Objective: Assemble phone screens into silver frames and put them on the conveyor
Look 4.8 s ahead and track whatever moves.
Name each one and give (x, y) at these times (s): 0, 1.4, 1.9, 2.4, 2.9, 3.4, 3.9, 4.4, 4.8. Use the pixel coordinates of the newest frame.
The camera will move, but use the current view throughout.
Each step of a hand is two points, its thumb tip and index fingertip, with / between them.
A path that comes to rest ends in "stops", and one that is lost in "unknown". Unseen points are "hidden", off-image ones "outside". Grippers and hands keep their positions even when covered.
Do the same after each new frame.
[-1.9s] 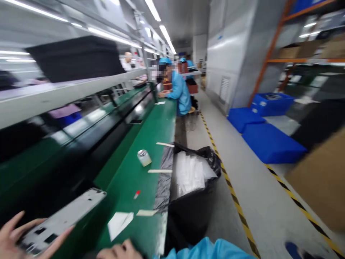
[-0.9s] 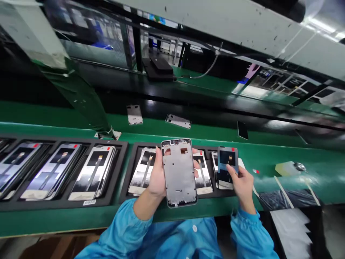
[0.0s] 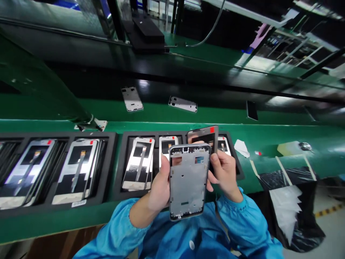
silver phone frame: (188, 181) (220, 142) (211, 143) (195, 133) (196, 136) (187, 131) (200, 131) (219, 142) (217, 137)
phone screen panel: (203, 142) (233, 117) (230, 126) (218, 116) (219, 119) (226, 136) (221, 153) (220, 150) (231, 151)
left hand: (159, 152)/(207, 162) (229, 120)/(220, 129) (188, 107)/(227, 124) (165, 99)/(216, 101) (167, 100)/(215, 109) (163, 90)/(193, 93) (185, 94)/(191, 73) (220, 122)/(207, 93) (219, 125)/(202, 94)
right hand: (207, 152)/(203, 156) (257, 145)/(264, 151) (257, 150)/(265, 153) (259, 147)/(267, 152) (257, 137)/(232, 131) (242, 143)/(207, 140) (225, 181)/(224, 145) (220, 184)/(220, 141) (227, 187)/(230, 144)

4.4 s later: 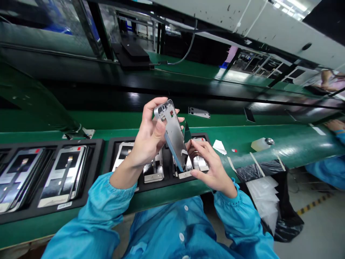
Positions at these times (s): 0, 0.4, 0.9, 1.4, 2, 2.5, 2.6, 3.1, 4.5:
silver phone frame: (172, 135) (170, 131) (178, 142) (178, 142) (191, 161) (190, 158) (187, 155) (169, 133) (194, 108)
phone screen panel: (188, 146) (195, 145) (183, 140) (182, 137) (191, 161) (190, 158) (187, 155) (169, 133) (194, 108)
phone screen panel: (199, 155) (199, 155) (199, 155) (199, 155) (199, 155) (199, 155) (199, 155) (199, 155) (196, 145)
left hand: (163, 120)/(165, 103) (163, 122)/(160, 104) (179, 146)/(176, 117) (180, 144)/(181, 118) (179, 132)/(200, 138) (194, 131)/(194, 141) (181, 119)/(186, 129) (137, 100)/(155, 106) (197, 80)/(193, 77)
right hand: (187, 172)/(187, 139) (191, 173)/(193, 140) (174, 171)/(184, 131) (170, 167)/(179, 133) (206, 132)/(187, 151) (202, 132)/(192, 152) (197, 138)/(188, 154) (176, 156)/(179, 169) (188, 154)/(199, 147)

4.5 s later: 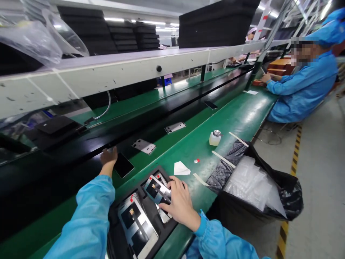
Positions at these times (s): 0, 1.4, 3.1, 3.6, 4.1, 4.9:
silver phone frame: (175, 127) (140, 234) hidden (149, 254) (120, 219) (93, 231)
phone screen panel: (159, 192) (145, 194) hidden (117, 219) (165, 186) (167, 188)
left hand: (118, 133)/(117, 129) (86, 231)/(137, 194) unknown
right hand: (157, 208)/(163, 191) (153, 198)/(155, 210) (202, 158)/(204, 161) (184, 163)/(182, 165) (159, 207)/(157, 195) (163, 213)/(160, 194)

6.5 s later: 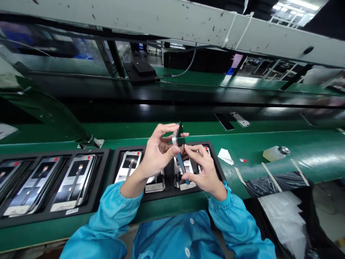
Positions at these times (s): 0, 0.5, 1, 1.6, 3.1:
silver phone frame: (180, 152) (180, 151) (181, 164) (187, 175) (163, 147)
phone screen panel: (182, 147) (182, 147) (181, 164) (187, 175) (163, 147)
left hand: (179, 150)/(177, 132) (180, 154)/(179, 134) (165, 135)/(187, 139) (189, 148)/(202, 151) (139, 116)/(159, 120)
right hand: (178, 179)/(181, 145) (178, 176)/(182, 147) (198, 158)/(198, 131) (200, 147)/(193, 163) (179, 168)/(181, 183)

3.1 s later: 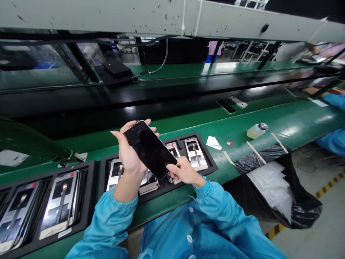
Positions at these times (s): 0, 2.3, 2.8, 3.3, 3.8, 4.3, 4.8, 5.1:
silver phone frame: (150, 149) (227, 108) stops
phone screen panel: (150, 149) (227, 108) stops
silver phone frame: (238, 102) (238, 102) (242, 102) (229, 105) (154, 188) (142, 200) (162, 191) (154, 190)
phone screen panel: (195, 153) (195, 153) (195, 153) (195, 153) (193, 154) (200, 158) (137, 174) (136, 169)
left hand: (109, 124)/(135, 124) (241, 97)/(240, 88) (256, 85)/(252, 87) (253, 91)/(240, 77) (102, 166)/(138, 131) (92, 198)/(110, 181) (127, 192)/(148, 171) (140, 204)/(143, 170)

